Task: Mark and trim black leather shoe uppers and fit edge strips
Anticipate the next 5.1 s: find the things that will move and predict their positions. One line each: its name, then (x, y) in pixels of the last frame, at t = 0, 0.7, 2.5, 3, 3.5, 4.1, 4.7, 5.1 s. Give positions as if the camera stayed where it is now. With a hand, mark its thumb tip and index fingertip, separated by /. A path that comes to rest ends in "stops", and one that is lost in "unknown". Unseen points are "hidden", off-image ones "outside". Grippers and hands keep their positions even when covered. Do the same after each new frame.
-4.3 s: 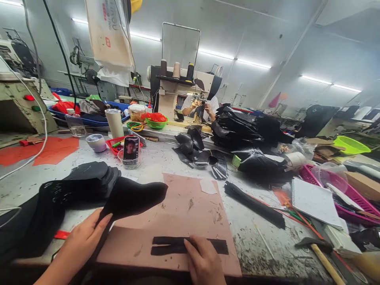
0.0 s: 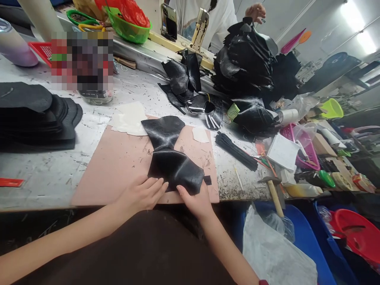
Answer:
black leather shoe upper: (171, 161) (170, 155) (165, 160) stops
black zipper edge strip: (181, 184) (178, 185) (151, 185) (142, 186) (141, 178) (143, 179) (145, 178) (147, 178)
left hand: (162, 196)/(168, 185) (170, 198)/(172, 184) (167, 187)/(161, 187) unknown
right hand: (181, 185)/(187, 170) (182, 177)/(183, 169) (174, 195)/(173, 185) (179, 191)/(176, 187) (175, 194)/(177, 191) (178, 195)/(178, 193) (179, 194)/(178, 194) (176, 195)/(175, 196)

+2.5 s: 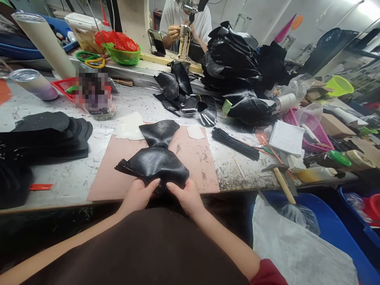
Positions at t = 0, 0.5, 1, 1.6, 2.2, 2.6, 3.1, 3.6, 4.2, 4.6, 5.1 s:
black leather shoe upper: (158, 156) (157, 156) (157, 156) (157, 155) (157, 155) (156, 154) (156, 154) (162, 151) (169, 157) stops
black zipper edge strip: (148, 178) (142, 180) (141, 174) (141, 173) (142, 172) (143, 172) (143, 171) (153, 176) (179, 182) stops
thin white marking pen: (240, 169) (240, 169) (240, 169) (240, 169) (240, 169) (240, 169) (240, 169) (240, 169) (246, 155) (202, 182) (200, 182)
right hand: (167, 183)/(167, 176) (174, 182)/(172, 179) (169, 184)/(173, 182) (172, 184)/(174, 184) (172, 183)/(173, 184) (170, 185)/(170, 186) (173, 191)/(173, 194) (187, 174)/(188, 171) (232, 163)/(233, 164) (196, 181)/(191, 182) (195, 180)/(190, 183)

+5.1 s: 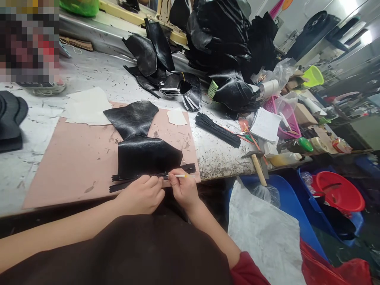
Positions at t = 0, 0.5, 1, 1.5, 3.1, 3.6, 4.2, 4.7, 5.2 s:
black leather shoe upper: (142, 147) (142, 147) (142, 147) (142, 147) (131, 170) (135, 170) (134, 170) (132, 202) (144, 207)
black zipper edge strip: (153, 177) (154, 177) (156, 179) (144, 184) outside (23, 172) (71, 89) (84, 135) (130, 158)
thin white marking pen: (178, 176) (183, 175) (208, 173) (212, 166) stops
left hand: (160, 191)/(155, 196) (160, 192)/(155, 194) (154, 201)/(161, 190) (120, 192)/(122, 192) unknown
right hand: (173, 174)/(167, 178) (175, 177)/(171, 182) (203, 171)/(200, 166) (155, 191)/(143, 185) (106, 142)/(91, 134) (114, 145)/(108, 136) (103, 150)/(106, 136) (71, 206)/(82, 211) (120, 200)/(130, 202)

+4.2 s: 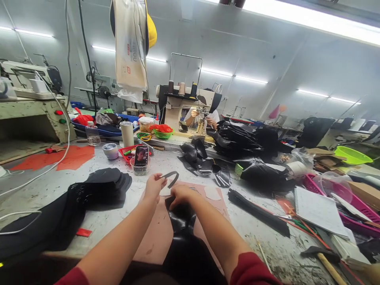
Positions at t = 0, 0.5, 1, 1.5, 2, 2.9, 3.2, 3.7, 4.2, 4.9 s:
black leather shoe upper: (184, 236) (195, 261) (202, 274) (214, 277) (214, 277) (209, 271) (208, 269) (208, 268) (206, 269) (204, 270)
black zipper edge strip: (172, 174) (180, 199) (200, 217) (208, 224) (208, 225) (214, 224) (211, 229) (214, 231) (206, 236) (202, 239)
left hand: (166, 177)/(161, 175) (180, 210)/(175, 205) (202, 229)/(196, 222) (211, 242)/(208, 236) (205, 240)/(210, 234) (209, 240)/(206, 231) (210, 241)/(210, 232) (212, 242)/(210, 240) (203, 240)/(208, 244) (198, 240)/(204, 246)
right hand: (170, 210)/(173, 200) (178, 238)/(179, 246) (198, 246)/(198, 254) (211, 246)/(215, 257) (213, 245)/(218, 259) (213, 246)/(219, 251) (217, 247)/(223, 252) (215, 245)/(219, 249) (210, 242)/(214, 248) (209, 243)/(210, 246)

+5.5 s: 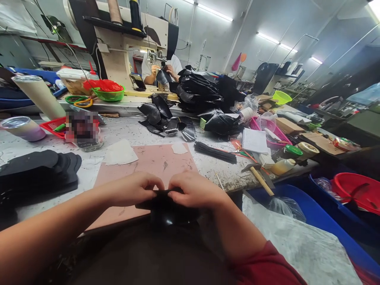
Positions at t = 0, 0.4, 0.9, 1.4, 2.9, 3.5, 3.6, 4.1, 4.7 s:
black zipper edge strip: (163, 192) (165, 187) (165, 189) (169, 181) (174, 164) (170, 166) (169, 169) (168, 169) (164, 174)
left hand: (155, 195)/(162, 199) (162, 190)/(159, 194) (162, 191)/(160, 195) (164, 188)/(163, 192) (163, 182)/(163, 185) (165, 181)/(162, 186) (164, 181)/(162, 185) (166, 183)/(163, 186) (161, 181)/(163, 181)
right hand: (171, 194)/(172, 196) (172, 187)/(171, 194) (168, 188)/(169, 195) (170, 183)/(174, 194) (169, 181)/(168, 185) (168, 181)/(170, 183) (169, 181)/(171, 181) (169, 181)/(170, 183) (168, 179)/(172, 180)

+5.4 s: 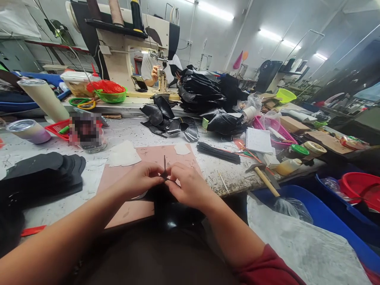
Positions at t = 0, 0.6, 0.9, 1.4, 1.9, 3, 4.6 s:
black leather shoe upper: (173, 211) (171, 212) (171, 210) (170, 210) (169, 210) (165, 212) hidden
left hand: (166, 180)/(164, 183) (166, 186)/(163, 188) (164, 181)/(166, 181) (165, 180)/(165, 182) (165, 180)/(162, 185) (159, 181)/(158, 187) (165, 182)/(171, 179)
right hand: (170, 182)/(172, 185) (170, 183)/(173, 185) (170, 182)/(171, 183) (170, 178)/(168, 181) (168, 178)/(169, 181) (161, 174)/(166, 178) (216, 149)/(214, 146)

